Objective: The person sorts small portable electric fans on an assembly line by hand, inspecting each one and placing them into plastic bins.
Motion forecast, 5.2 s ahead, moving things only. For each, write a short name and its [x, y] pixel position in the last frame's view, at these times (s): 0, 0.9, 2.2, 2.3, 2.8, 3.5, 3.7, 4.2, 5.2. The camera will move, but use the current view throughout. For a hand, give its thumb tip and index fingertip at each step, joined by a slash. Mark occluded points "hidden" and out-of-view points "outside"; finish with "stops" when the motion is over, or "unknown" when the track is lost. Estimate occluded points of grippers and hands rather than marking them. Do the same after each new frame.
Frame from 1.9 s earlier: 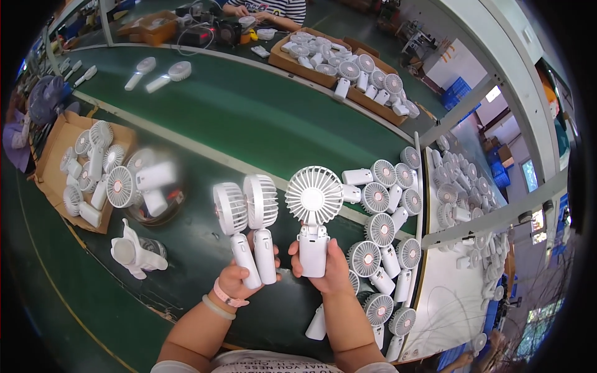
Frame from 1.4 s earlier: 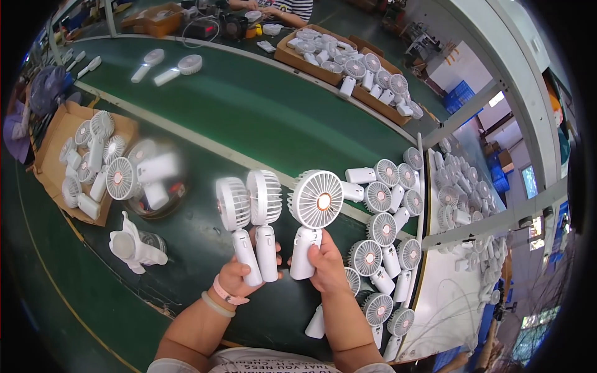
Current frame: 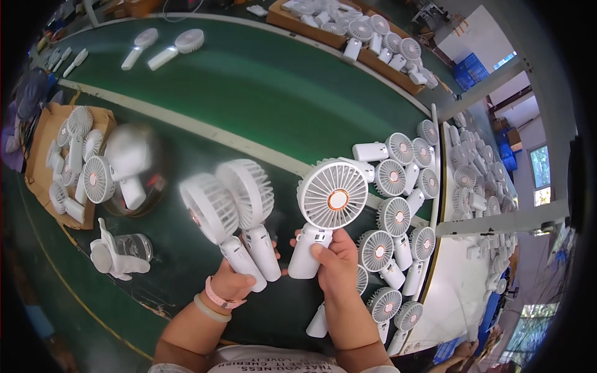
pair of white handheld fans: [238, 224] [417, 302] [463, 287] stops
white handheld fan: [323, 217] [438, 337] [472, 304] stops
white handheld fan: [326, 309] [334, 304] [344, 286] [323, 280] [307, 265] [296, 265] [276, 260] [289, 260] [274, 247]
white handheld fan: [382, 260] [382, 260] [382, 260] [382, 260] [382, 260] [340, 247] [345, 246] [350, 244] [344, 239]
left hand: [256, 282]/[261, 230] [313, 332]/[325, 298] [319, 310]/[333, 293] [318, 309]/[326, 284] [306, 289]/[310, 266] [304, 294]/[304, 264] [292, 289]/[285, 257] [298, 285]/[296, 258] [278, 268]/[282, 247]
right hand: [313, 246]/[313, 221] [422, 332]/[407, 301] [413, 308]/[431, 292] [402, 306]/[416, 291] [385, 298]/[392, 286] [346, 268]/[360, 245] [356, 272]/[366, 253] [359, 261]/[366, 239] [359, 254]/[328, 252]

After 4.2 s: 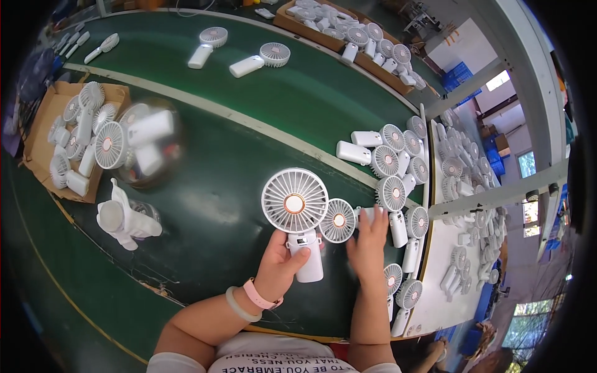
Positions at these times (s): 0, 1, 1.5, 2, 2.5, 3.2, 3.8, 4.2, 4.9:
white handheld fan: [299, 225] [284, 215] [285, 216] [288, 217] [294, 213] [282, 215] [287, 213] stops
white handheld fan: [351, 219] [347, 210] [346, 216] [346, 215] [346, 213] [354, 218] [312, 216] [306, 212] [315, 215]
white handheld fan: [395, 208] [395, 208] [395, 208] [395, 208] [395, 208] [395, 208] [395, 208] [380, 206] [365, 212]
left hand: [309, 250]/[305, 224] [288, 235]/[291, 217] [288, 236]/[291, 218] [293, 237]/[292, 218] [309, 257]/[298, 222] [306, 256]/[304, 237] [296, 249]/[309, 221] [288, 242]/[305, 222] [289, 257]/[311, 222]
right hand: [360, 236]/[366, 213] [362, 224]/[333, 223] [340, 235]/[338, 217] [341, 233]/[337, 217] [342, 230]/[338, 216] [343, 235]/[345, 216] [356, 228]/[368, 211] [369, 228]/[390, 212] [382, 229]/[350, 215]

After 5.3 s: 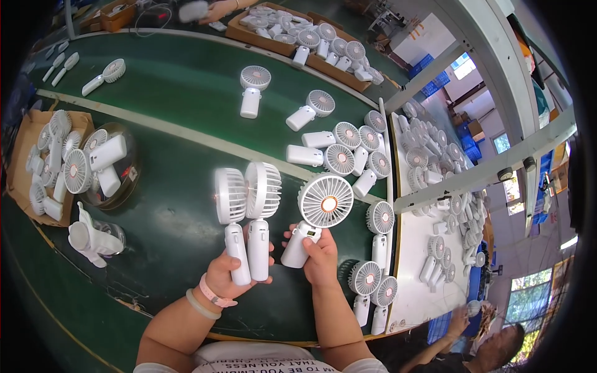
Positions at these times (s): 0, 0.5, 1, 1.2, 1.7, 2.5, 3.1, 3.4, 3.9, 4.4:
white handheld fan: [233, 224] [235, 225] [237, 226] [236, 226] [238, 226] [295, 213] [398, 249] [428, 289] [425, 247] [435, 244]
white handheld fan: [261, 220] [262, 221] [263, 222] [264, 222] [264, 221] [320, 222] [415, 260] [436, 274] [435, 237] [445, 235]
white handheld fan: [316, 219] [308, 222] [308, 222] [308, 224] [310, 224] [343, 244] [428, 280] [440, 268] [444, 238] [453, 238]
white handheld fan: [324, 159] [324, 159] [324, 159] [324, 159] [324, 159] [324, 159] [324, 159] [324, 159] [325, 161] [311, 171]
left hand: [237, 262]/[259, 228] [239, 263]/[260, 228] [241, 265]/[261, 231] [240, 264]/[261, 230] [248, 269]/[261, 232] [292, 302]/[288, 261] [323, 308]/[351, 285] [254, 250]/[273, 236] [296, 169]/[306, 150] [287, 199]/[307, 194]
right hand: [305, 239]/[305, 221] [303, 241]/[297, 226] [299, 243]/[298, 226] [298, 244]/[298, 225] [298, 244]/[299, 224] [319, 268]/[295, 227] [415, 307]/[394, 260] [408, 304]/[423, 286] [418, 264]/[435, 254] [332, 281]/[323, 269]

